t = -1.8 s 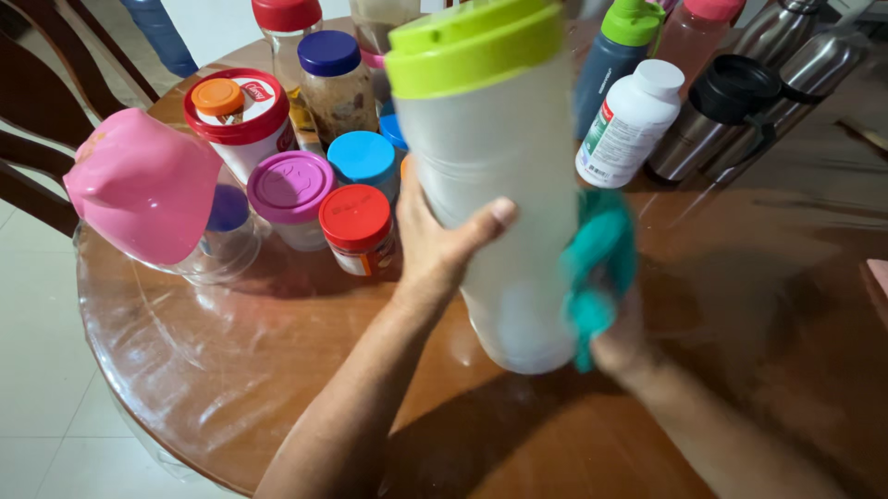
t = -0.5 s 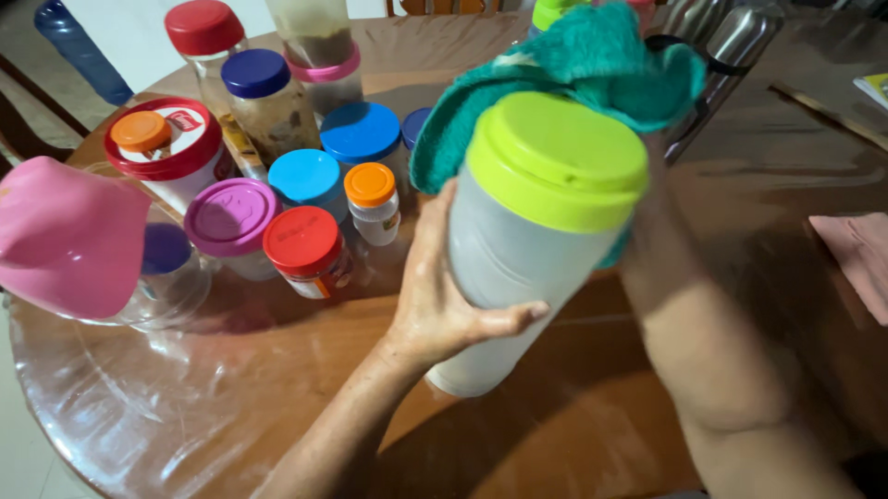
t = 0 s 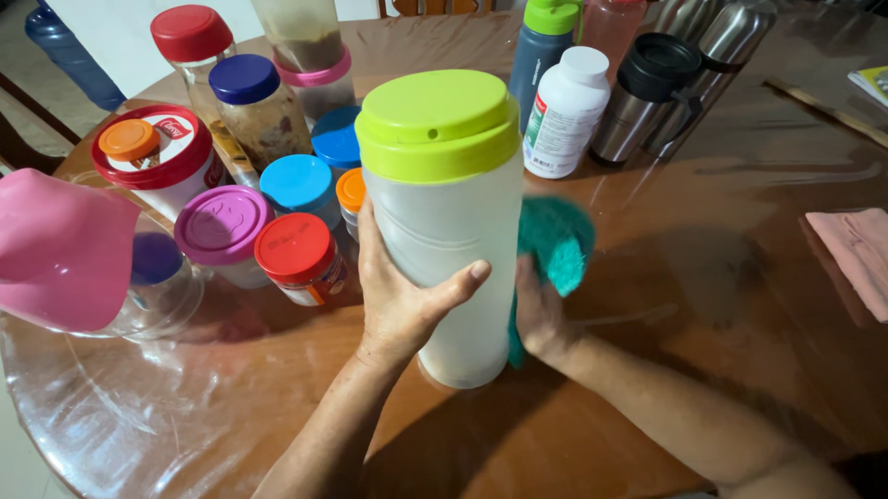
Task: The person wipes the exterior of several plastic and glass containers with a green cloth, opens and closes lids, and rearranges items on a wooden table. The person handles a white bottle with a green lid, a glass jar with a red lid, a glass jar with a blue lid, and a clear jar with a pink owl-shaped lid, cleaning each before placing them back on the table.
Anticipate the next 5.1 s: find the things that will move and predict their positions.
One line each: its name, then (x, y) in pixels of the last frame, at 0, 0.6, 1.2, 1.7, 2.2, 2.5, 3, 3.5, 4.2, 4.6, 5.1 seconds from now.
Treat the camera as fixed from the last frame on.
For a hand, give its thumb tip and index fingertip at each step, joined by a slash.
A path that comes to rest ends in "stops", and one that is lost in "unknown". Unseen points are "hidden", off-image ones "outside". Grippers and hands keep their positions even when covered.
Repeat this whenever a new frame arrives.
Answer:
tall translucent plastic container: (452, 249) (454, 243) (497, 230) (477, 280) (458, 309) (458, 319) (452, 310) (446, 296) (468, 351) (455, 353) (472, 382)
lime green screw lid: (438, 121) (442, 141) (520, 132) (578, 206) (561, 234) (583, 244) (585, 248) (637, 240) stops
green cloth: (552, 256) (589, 351) (589, 351) (589, 351) (589, 351) (589, 351) (589, 351) (604, 330) (617, 259) (567, 258) (630, 268)
left hand: (486, 265)/(398, 177) (499, 277)/(367, 174) (542, 271)/(433, 150) (505, 336)/(479, 179) (485, 353)/(465, 212) (478, 360)/(474, 219) (471, 366)/(476, 215) (472, 359)/(448, 205) (484, 415)/(496, 257) (525, 406)/(494, 268) (492, 437)/(483, 251)
right hand: (521, 266)/(500, 238) (563, 251)/(566, 237) (503, 163)/(481, 84) (701, 196)/(619, 121) (612, 295)/(557, 209) (655, 278)/(582, 171) (570, 274)/(547, 212) (586, 377)/(537, 339) (557, 287)/(555, 249) (530, 277)/(528, 247) (555, 294)/(560, 261)

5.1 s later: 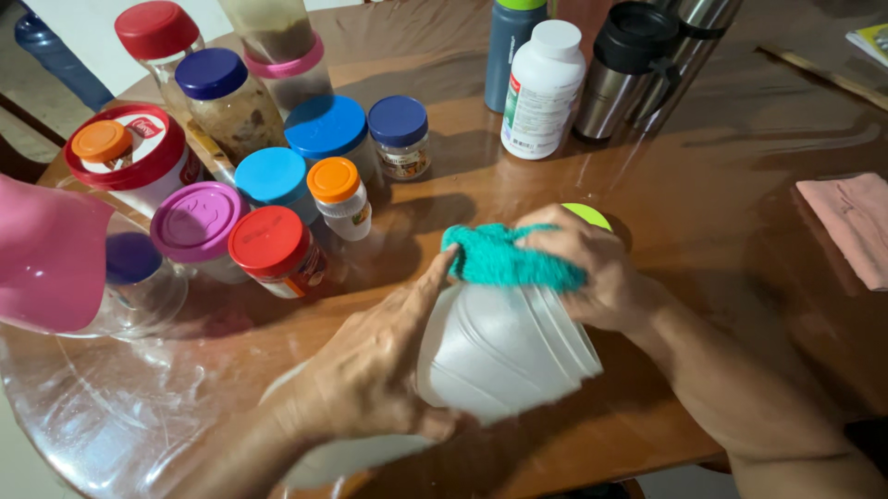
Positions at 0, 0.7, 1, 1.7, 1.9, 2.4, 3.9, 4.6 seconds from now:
tall translucent plastic container: (437, 374) (418, 385) (411, 335) (404, 348) (396, 315) (396, 226) (430, 224) (357, 179)
green cloth: (511, 261) (474, 267) (465, 225) (460, 199) (492, 181) (434, 197) (527, 208) (494, 370)
left hand: (462, 428)/(443, 242) (434, 461)/(429, 227) (448, 403)/(393, 230) (444, 414)/(374, 214) (440, 373)/(346, 186) (454, 237)/(304, 139) (366, 213)/(382, 154) (278, 210)/(314, 144)
right hand: (524, 281)/(524, 248) (524, 309)/(504, 264) (479, 240)/(474, 215) (496, 212)/(487, 182) (555, 136)/(497, 142) (452, 279)/(483, 186) (524, 189)/(494, 175) (475, 310)/(444, 337)

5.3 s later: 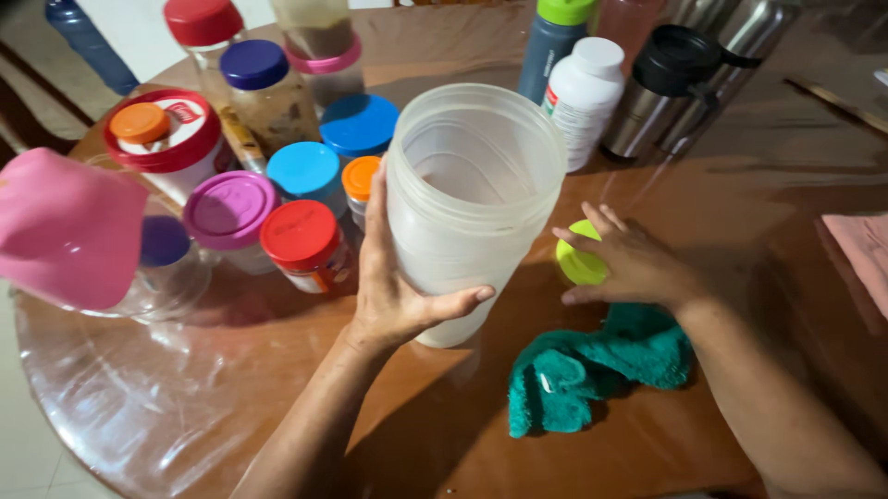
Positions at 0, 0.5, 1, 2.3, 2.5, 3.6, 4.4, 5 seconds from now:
tall translucent plastic container: (461, 229) (467, 221) (475, 246) (514, 387) (500, 314) (366, 280) (284, 332) (179, 339)
lime green screw lid: (586, 254) (576, 81) (445, 159) (552, 222) (498, 148) (327, 169) (199, 231) (75, 241)
small jar with navy lid: (419, 133) (419, 133) (419, 133) (419, 133) (419, 133) (419, 133) (416, 214) (310, 298)
left hand: (486, 298)/(375, 167) (477, 292)/(368, 168) (478, 305)/(392, 168) (391, 323)/(514, 258) (415, 327)/(452, 198) (370, 309)/(304, 199) (267, 363)/(239, 282) (188, 366)/(21, 294)
right hand: (568, 298)/(556, 228) (594, 148)/(563, 17) (507, 237)/(375, 156) (763, 250)/(711, 250) (590, 231)/(489, 162) (423, 93)/(421, 37) (419, 195)/(408, 183) (324, 324)/(325, 258)

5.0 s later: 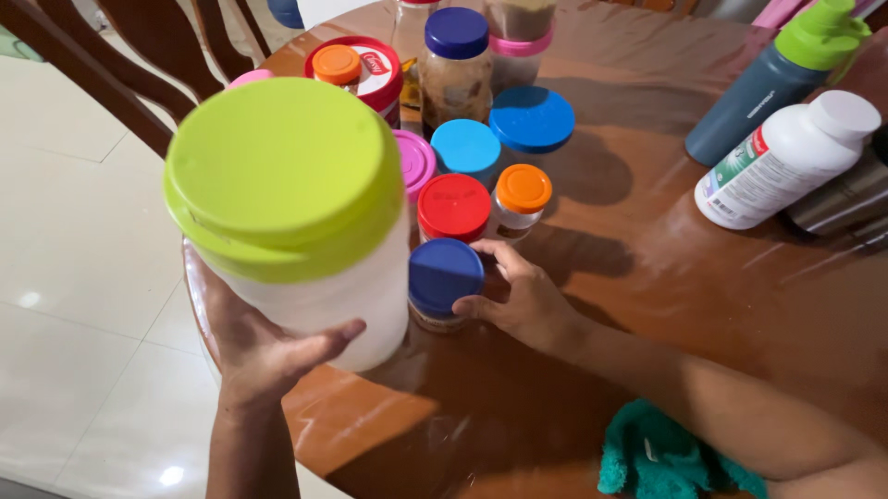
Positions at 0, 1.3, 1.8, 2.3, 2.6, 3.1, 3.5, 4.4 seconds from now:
tall translucent plastic container: (326, 284) (334, 226) (357, 225) stops
lime green screw lid: (284, 173) (263, 151) (293, 151) (293, 151) (293, 151) (293, 151) (293, 151) hidden
white plastic bottle with label: (781, 162) (781, 162) (730, 152) (684, 127) (701, 132) (720, 126) (708, 135) (711, 136)
blue bottle with green cap: (766, 90) (766, 90) (766, 90) (766, 90) (786, 97) (766, 91) (720, 32) (720, 35)
pink bottle with pink cap: outside outside outside outside outside outside outside (879, 91)
left hand: (355, 323)/(247, 213) (417, 295)/(253, 190) (718, 235)/(732, 92) (702, 159)/(634, 73) (713, 163)/(691, 82) (769, 133)/(704, 41) (734, 138)/(697, 42) (739, 139)/(703, 45)
right hand: (452, 315)/(465, 248) (756, 99)/(801, 63) (732, 105)/(752, 71) (747, 27)/outside (788, 39)/outside (767, 46)/outside (706, 40)/outside outside

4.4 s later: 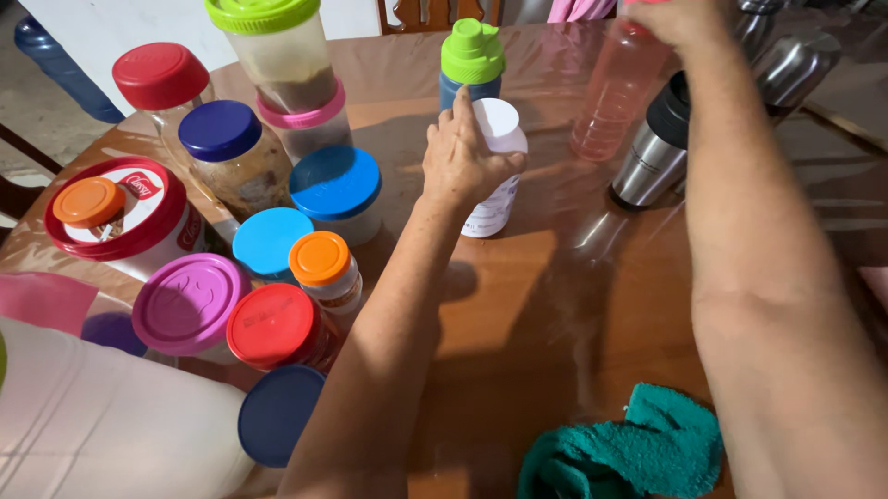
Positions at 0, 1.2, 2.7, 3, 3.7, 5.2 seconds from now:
pink bottle with pink cap: (620, 83) (560, 48) stops
steel bottle with black cap: (751, 30) (751, 30) (751, 30) (708, 39) (649, 51) (625, 58)
steel thermos with black band: (788, 80) (788, 80) (788, 80) (788, 80) (788, 80) (765, 127)
left hand: (517, 161)/(454, 87) (520, 165)/(457, 84) (523, 165)/(457, 81) (519, 163)/(460, 81) (527, 160)/(468, 78) (619, 170)/(615, 71)
right hand: (624, 8)/outside (599, 45)/outside (615, 84)/(634, 4) unknown

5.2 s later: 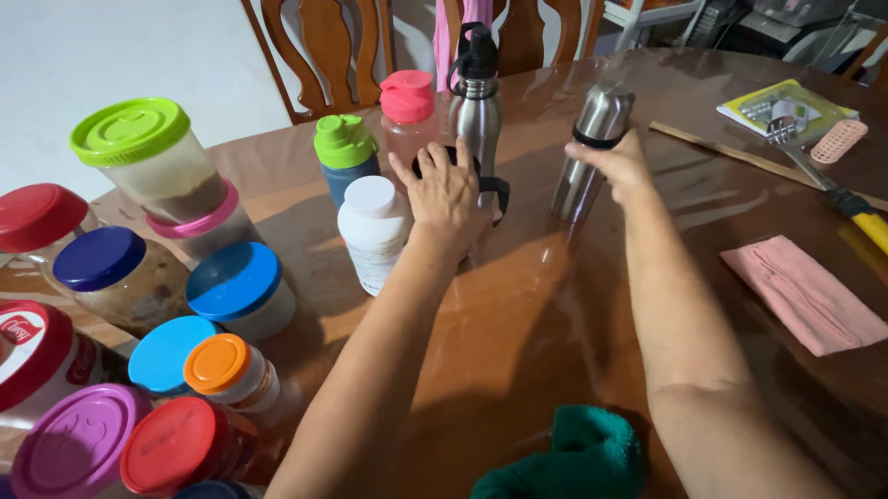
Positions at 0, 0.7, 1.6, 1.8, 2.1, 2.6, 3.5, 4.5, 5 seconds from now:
tall translucent plastic container: outside outside outside outside outside outside (618, 130) (563, 93) (558, 99)
lime green screw lid: hidden hidden hidden outside outside outside outside (580, 4) (568, 14)
steel thermos with black band: (592, 152) (514, 172) stops
left hand: (485, 215)/(455, 135) (450, 205)/(458, 163) (456, 202)/(455, 158) (455, 214)/(448, 145) (329, 291)/(253, 196) outside (524, 294)/(437, 185) (520, 280)/(464, 199) (470, 308)/(396, 229)
right hand: (570, 150)/(590, 125) (498, 183)/(507, 163) (476, 192)/(498, 158) (499, 160)/(501, 135) (404, 240)/(398, 186) outside (595, 109)/(677, 10) (540, 70)/(619, 24) (533, 80)/(593, 28)

